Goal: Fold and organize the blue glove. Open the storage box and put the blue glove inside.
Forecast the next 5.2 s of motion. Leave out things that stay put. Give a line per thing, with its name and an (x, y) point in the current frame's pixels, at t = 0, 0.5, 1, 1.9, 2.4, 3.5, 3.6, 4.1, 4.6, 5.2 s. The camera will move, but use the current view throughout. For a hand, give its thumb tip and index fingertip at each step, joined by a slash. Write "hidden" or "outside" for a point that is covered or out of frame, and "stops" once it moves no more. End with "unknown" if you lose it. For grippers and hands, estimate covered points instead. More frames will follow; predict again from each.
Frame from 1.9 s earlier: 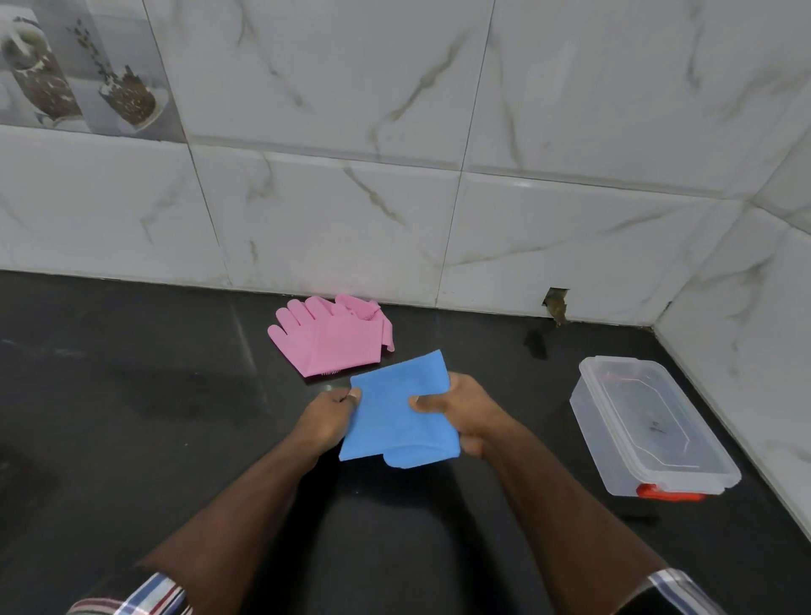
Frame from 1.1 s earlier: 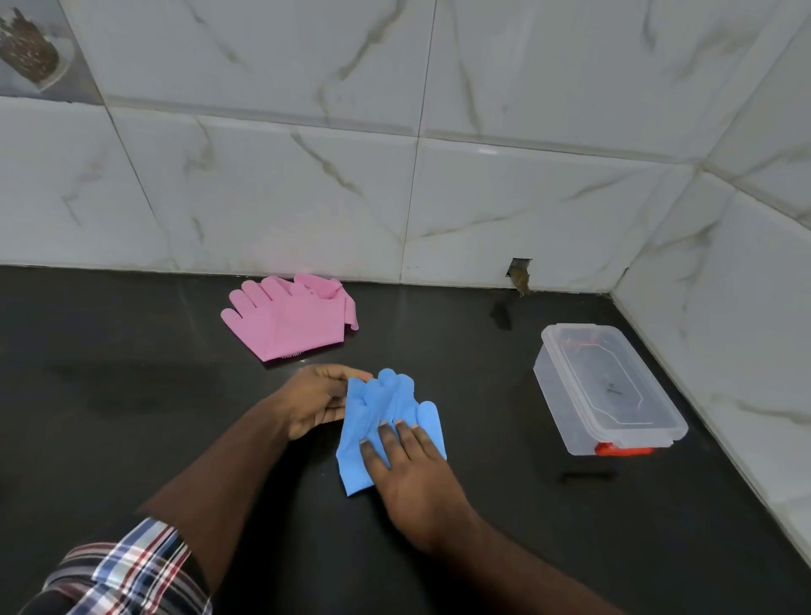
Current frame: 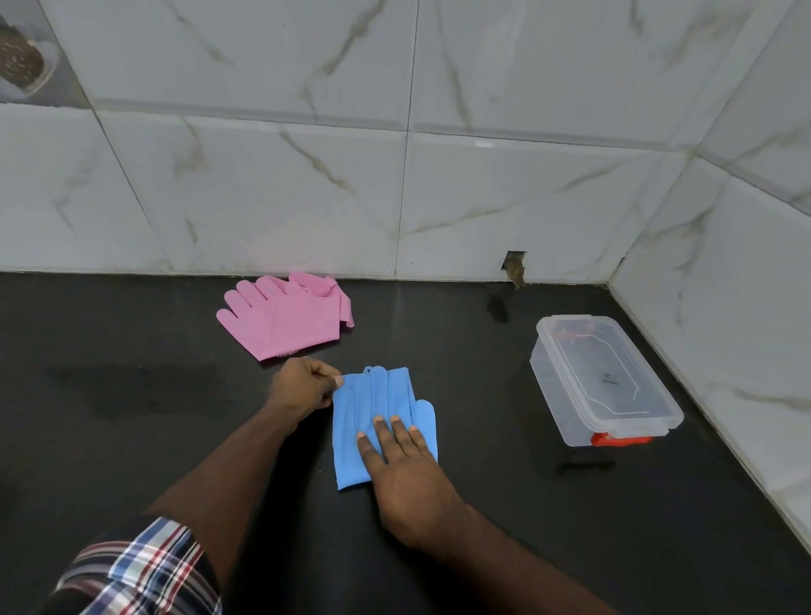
blue rubber glove: (381, 424) (392, 408) (374, 418) stops
clear storage box with red handles: (601, 391) (601, 391) (601, 391) (501, 410) (487, 406) (494, 402) stops
clear plastic box lid: (607, 374) (607, 374) (607, 374) (497, 393) (480, 391) (503, 361) (529, 341) (596, 353) (584, 395) (584, 395)
left hand: (341, 381)/(340, 383) (366, 407)/(376, 385) (470, 382)/(478, 347) (450, 371)/(448, 339) (455, 353)/(449, 342) (477, 306)/(471, 284) (507, 281)/(490, 261) (571, 370)/(588, 340) (538, 359)/(550, 331) (341, 390)/(320, 372)
right hand: (376, 473)/(361, 420) (378, 466)/(368, 425) (516, 383)/(511, 356) (545, 372)/(542, 371) (518, 353)/(511, 364) (556, 314)/(547, 310) (598, 282)/(592, 282) (633, 376)/(631, 359) (638, 413)/(645, 390) (388, 428)/(383, 390)

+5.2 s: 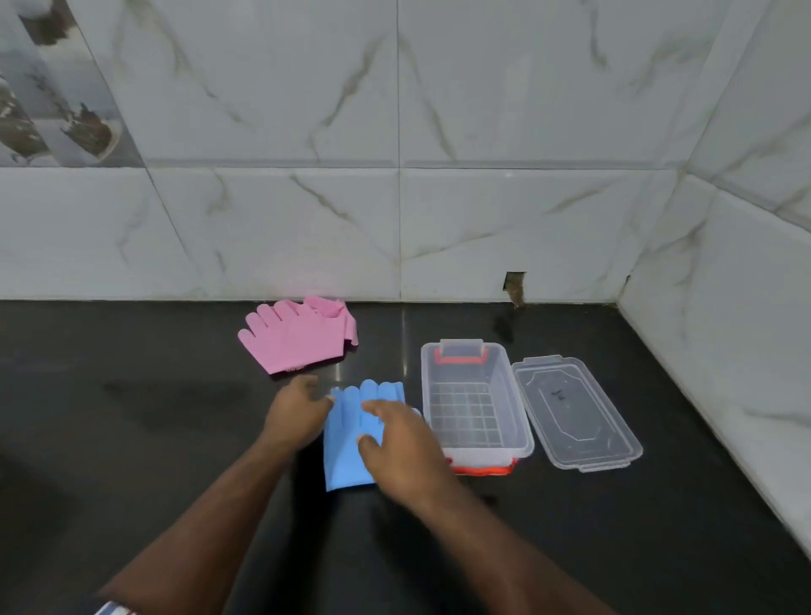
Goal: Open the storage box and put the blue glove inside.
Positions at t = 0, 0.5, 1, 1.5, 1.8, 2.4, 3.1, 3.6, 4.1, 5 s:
blue rubber glove: (357, 432) (357, 432) (356, 425) (335, 373) (394, 375) (470, 391) (454, 410) (463, 419) stops
left hand: (332, 399)/(317, 383) (349, 404)/(341, 410) (354, 391)/(348, 397) (320, 319)/(311, 331) (366, 317)/(365, 321) (457, 339)/(441, 344) (451, 362)/(444, 351) (453, 375)/(447, 375) (465, 415)/(459, 405) (449, 423)/(457, 403)
right hand: (365, 430)/(365, 397) (359, 439)/(370, 404) (358, 441)/(372, 409) (360, 352)/(406, 326) (413, 347)/(415, 344) (492, 360)/(496, 351) (472, 381)/(477, 368) (486, 382)/(485, 388) (497, 413)/(477, 392) (486, 428)/(479, 403)

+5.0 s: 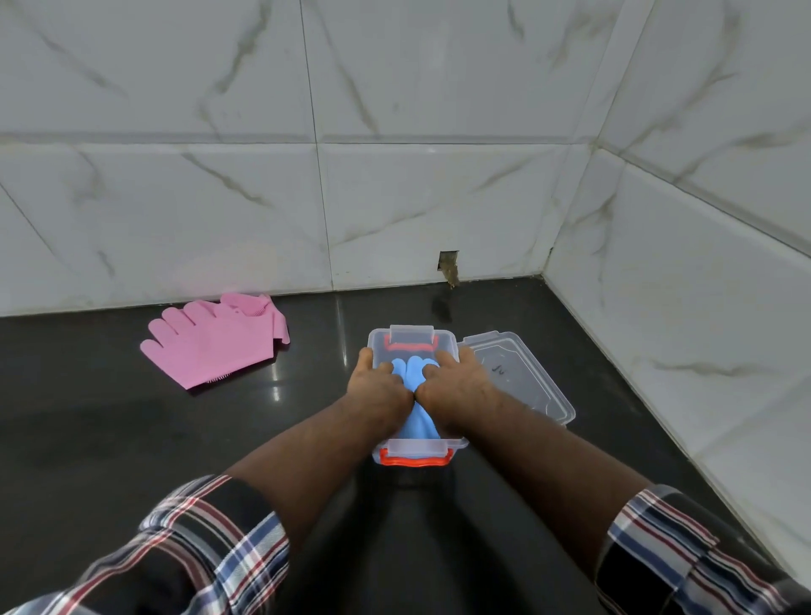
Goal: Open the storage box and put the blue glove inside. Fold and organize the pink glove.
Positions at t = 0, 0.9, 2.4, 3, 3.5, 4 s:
blue rubber glove: (416, 406) (460, 392) stops
clear storage box with red handles: (414, 399) (458, 396) (470, 386) stops
pink rubber glove: (209, 345) (209, 345) (239, 333) (223, 387) (249, 391) (272, 384)
left hand: (397, 416)/(403, 393) (430, 371)/(433, 358) (192, 334)/(222, 325) (132, 412)/(167, 392) (161, 377)/(171, 379) (215, 334)/(226, 348)
right hand: (435, 416)/(425, 391) (440, 362)/(439, 353) (249, 341)/(245, 310) (204, 437)/(227, 433) (276, 425)/(275, 433) (329, 397)/(330, 403)

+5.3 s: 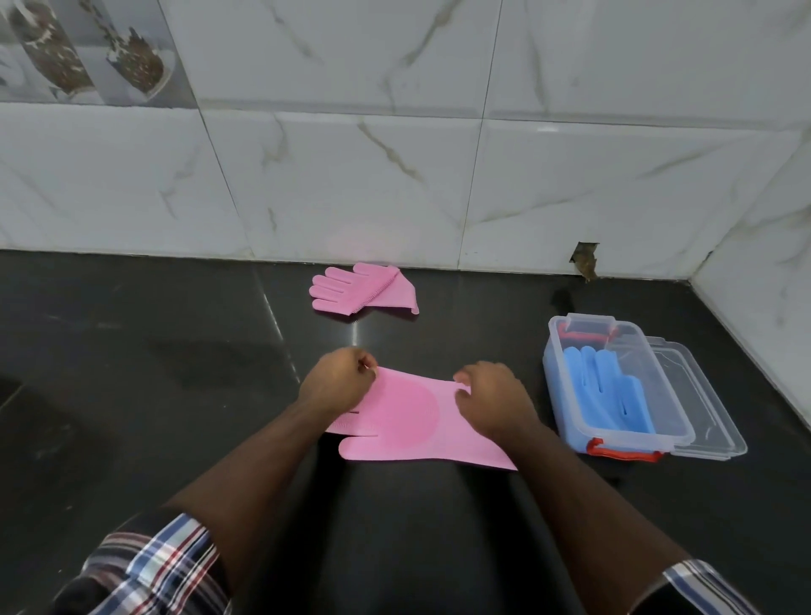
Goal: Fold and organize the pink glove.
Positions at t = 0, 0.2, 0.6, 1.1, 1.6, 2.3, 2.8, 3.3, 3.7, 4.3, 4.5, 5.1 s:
pink rubber glove: (366, 289) (366, 289) (366, 289) (371, 269) (385, 286) (412, 315) (418, 318) (421, 329) (421, 333) (417, 390) (418, 411) (421, 393)
left hand: (369, 369)/(375, 374) (370, 355)/(378, 359) (365, 323)/(368, 312) (334, 285)/(334, 278) (356, 326)/(354, 309) (372, 322)/(376, 327) (369, 306)/(369, 293) (381, 297)/(380, 305) (376, 307)/(375, 314) (359, 374)/(357, 384) (341, 362)/(339, 374) (329, 364)/(328, 362)
right hand: (463, 389)/(457, 378) (442, 372)/(436, 364) (420, 332)/(417, 314) (418, 281)/(415, 279) (446, 316)/(433, 300) (476, 325)/(480, 333) (490, 313)/(489, 302) (461, 304)/(462, 308) (479, 323)/(472, 329) (476, 405)/(469, 404) (486, 393)/(483, 395) (496, 368)/(502, 369)

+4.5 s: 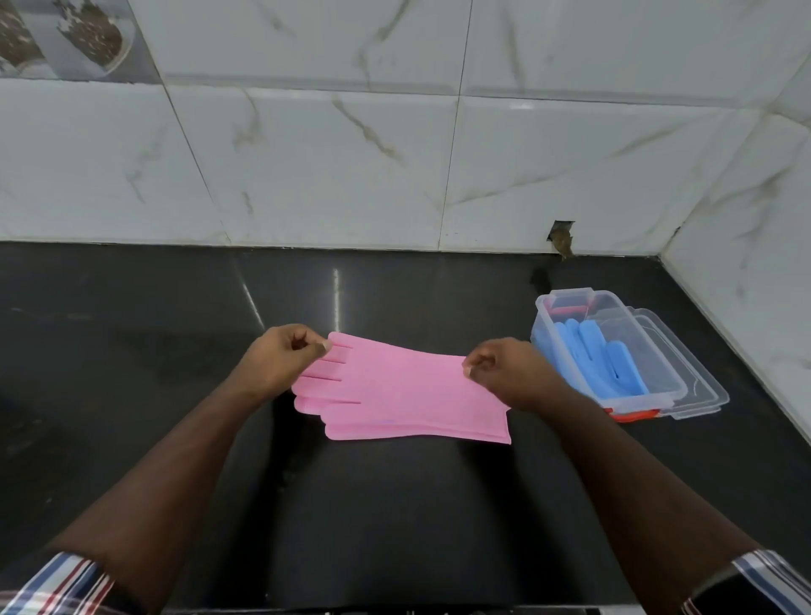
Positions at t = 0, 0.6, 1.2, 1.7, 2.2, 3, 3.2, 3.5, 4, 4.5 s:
pink rubber glove: (403, 387) (405, 370) (409, 355) (413, 342) (411, 360) (407, 359) (406, 360) (407, 364) (408, 365) (414, 361)
left hand: (325, 343)/(323, 355) (312, 346)/(311, 345) (350, 387)/(354, 366) (349, 363)/(355, 366) (349, 397)/(353, 384) (316, 361)/(307, 367) (307, 364)/(306, 370) (304, 366)/(305, 372) (370, 343)/(375, 322) (400, 361)/(382, 326)
right hand: (469, 368)/(466, 370) (478, 344)/(484, 345) (481, 390)/(475, 380) (497, 353)/(495, 351) (491, 402)/(483, 390) (500, 394)/(490, 389) (501, 394)/(492, 389) (493, 399)/(505, 407) (436, 347)/(437, 330) (424, 358)/(432, 329)

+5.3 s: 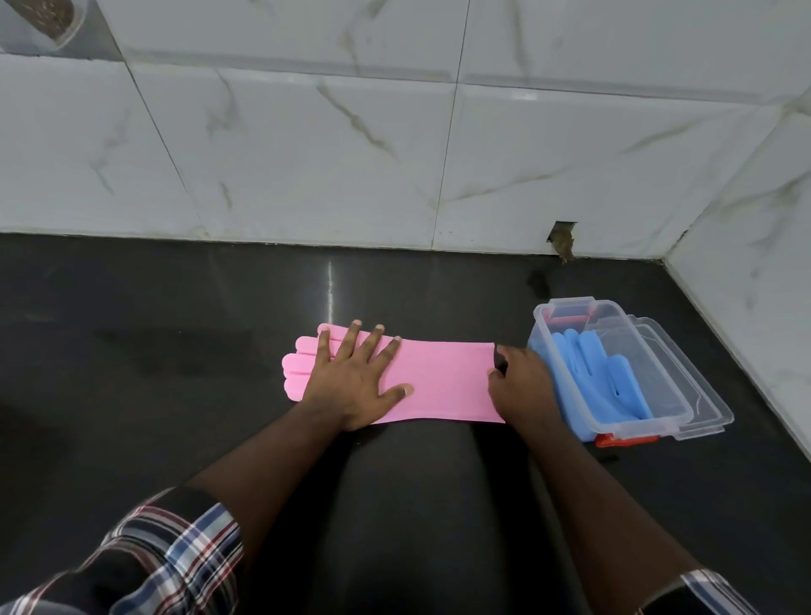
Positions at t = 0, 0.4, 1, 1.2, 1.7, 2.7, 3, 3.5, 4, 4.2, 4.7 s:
left hand: (407, 382)/(394, 334) (292, 357)/(307, 328) (293, 395)/(287, 364) (294, 387)/(283, 363) (274, 387)/(284, 358) (413, 409)/(394, 340) (417, 412)/(403, 341) (416, 411)/(401, 340) (415, 412)/(400, 341) (416, 413)/(401, 340) (402, 410)/(386, 339)
right hand: (497, 366)/(506, 345) (507, 397)/(496, 390) (497, 412)/(491, 404) (504, 418)/(497, 409) (485, 411)/(494, 416) (461, 398)/(480, 347) (481, 361)/(487, 334) (484, 370)/(503, 333) (474, 399)/(483, 352) (475, 399)/(487, 343) (477, 399)/(487, 333)

